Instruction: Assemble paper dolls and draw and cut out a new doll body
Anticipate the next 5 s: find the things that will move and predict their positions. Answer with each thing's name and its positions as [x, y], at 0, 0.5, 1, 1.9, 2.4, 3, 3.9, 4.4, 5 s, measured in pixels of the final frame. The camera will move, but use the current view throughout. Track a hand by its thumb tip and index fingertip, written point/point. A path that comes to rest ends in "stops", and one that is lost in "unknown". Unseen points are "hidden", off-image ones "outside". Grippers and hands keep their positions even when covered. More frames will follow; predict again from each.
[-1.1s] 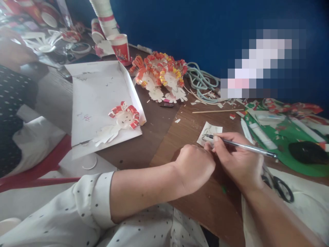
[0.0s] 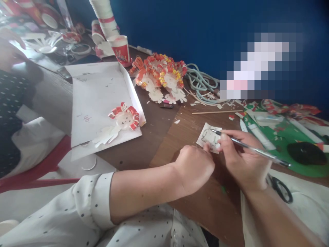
silver and black pen: [247, 146] [231, 149] [229, 149] [242, 150] [239, 138] [236, 137] [235, 135] [236, 134] [239, 133]
left hand: [201, 158]/[206, 146] [201, 158]/[208, 142] [202, 161]/[211, 140] [205, 154]/[209, 139] [204, 154]/[209, 141] [204, 155]/[205, 146] [205, 155]/[210, 142] stops
right hand: [222, 137]/[222, 131] [219, 140]/[216, 128] [219, 140]/[216, 128] [226, 138]/[223, 125] [216, 136]/[212, 132] [213, 136]/[210, 134] [214, 133]/[212, 131] [215, 131]/[213, 130] [216, 130]/[215, 129]

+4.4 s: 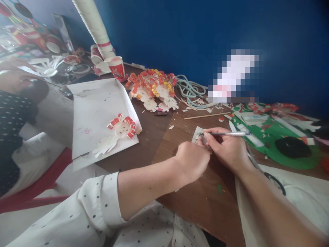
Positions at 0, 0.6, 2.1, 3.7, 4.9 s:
silver and black pen: [224, 134] [226, 133] [224, 143] [227, 135] [229, 133]
left hand: [200, 156]/[205, 145] [199, 156]/[204, 145] [200, 149]/[203, 136] unknown
right hand: [205, 134]/[204, 133] [207, 132]/[206, 131] [213, 138]/[209, 130] [208, 133]/[207, 132] [211, 131]/[209, 132]

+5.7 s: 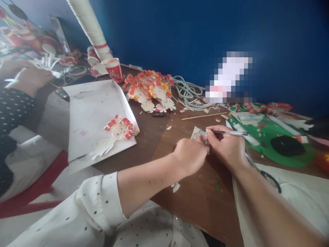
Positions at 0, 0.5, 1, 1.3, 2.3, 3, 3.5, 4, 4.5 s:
silver and black pen: [226, 132] [225, 134] [230, 138] [226, 140] [231, 138] [229, 137] [233, 137] [225, 144] [218, 138]
small white paper piece: [199, 138] [199, 138] [201, 139] [201, 138] [201, 138] [201, 139] [201, 139] [201, 139] [205, 134]
left hand: [198, 150]/[201, 138] [198, 149]/[201, 138] [196, 150]/[199, 135] [196, 150]/[199, 134] [196, 151]/[199, 134] [196, 151]/[199, 135] [195, 151]/[199, 134] [195, 151]/[199, 135] [196, 137]/[194, 121]
right hand: [208, 130]/[207, 129] [207, 130]/[207, 129] [213, 133]/[211, 129] [212, 135]/[209, 131] [214, 133]/[213, 131] [213, 133]/[212, 131] [216, 132]/[214, 129] [212, 136]/[213, 131] [209, 134]/[216, 129]

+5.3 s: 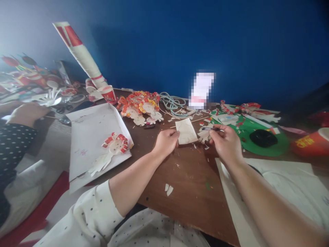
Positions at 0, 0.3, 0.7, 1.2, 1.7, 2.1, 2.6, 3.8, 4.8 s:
silver and black pen: [216, 129] [216, 129] [216, 129] [210, 130] [207, 131] [230, 132] [222, 138] [204, 153] [203, 152]
small white paper piece: [186, 131] [187, 131] [186, 133] [187, 145] [187, 148] [187, 148] [189, 145] stops
white doll body cutout template: [205, 134] [205, 134] [204, 134] [200, 138] [189, 135] [188, 139] [188, 146] stops
left hand: [180, 131]/[177, 144] [181, 131]/[177, 144] [180, 133]/[176, 145] [182, 135]/[180, 136] [184, 133]/[181, 137] [183, 135]/[180, 142] [181, 143]/[179, 148] [187, 154]/[186, 153] [186, 156]/[185, 155]
right hand: [209, 129]/[212, 126] [210, 129]/[212, 126] [209, 129]/[212, 127] [203, 131]/[208, 128] [199, 132]/[203, 129] [213, 125]/[209, 126] [205, 131]/[204, 129] [196, 147]/[197, 140] [196, 147]/[196, 140]

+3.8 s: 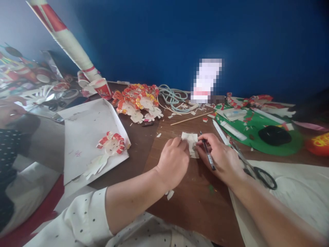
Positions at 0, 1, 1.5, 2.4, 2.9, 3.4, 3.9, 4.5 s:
silver and black pen: [208, 153] [207, 152] [207, 152] [207, 152] [225, 136] [217, 147] stops
right hand: [199, 146]/[200, 139] [199, 147]/[199, 139] [199, 147]/[199, 139] [199, 146]/[199, 138] [207, 137]/[205, 135] [204, 141]/[200, 136] stops

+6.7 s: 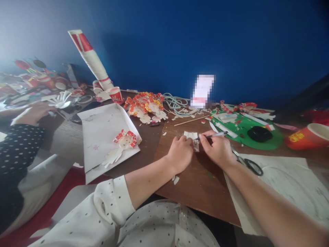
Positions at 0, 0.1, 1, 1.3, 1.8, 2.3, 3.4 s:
left hand: [195, 149]/[190, 150] [194, 149]/[190, 151] [193, 149]/[191, 150] [193, 150]/[191, 150] [194, 149]/[190, 150] [194, 150]/[191, 150] [192, 151]/[191, 143]

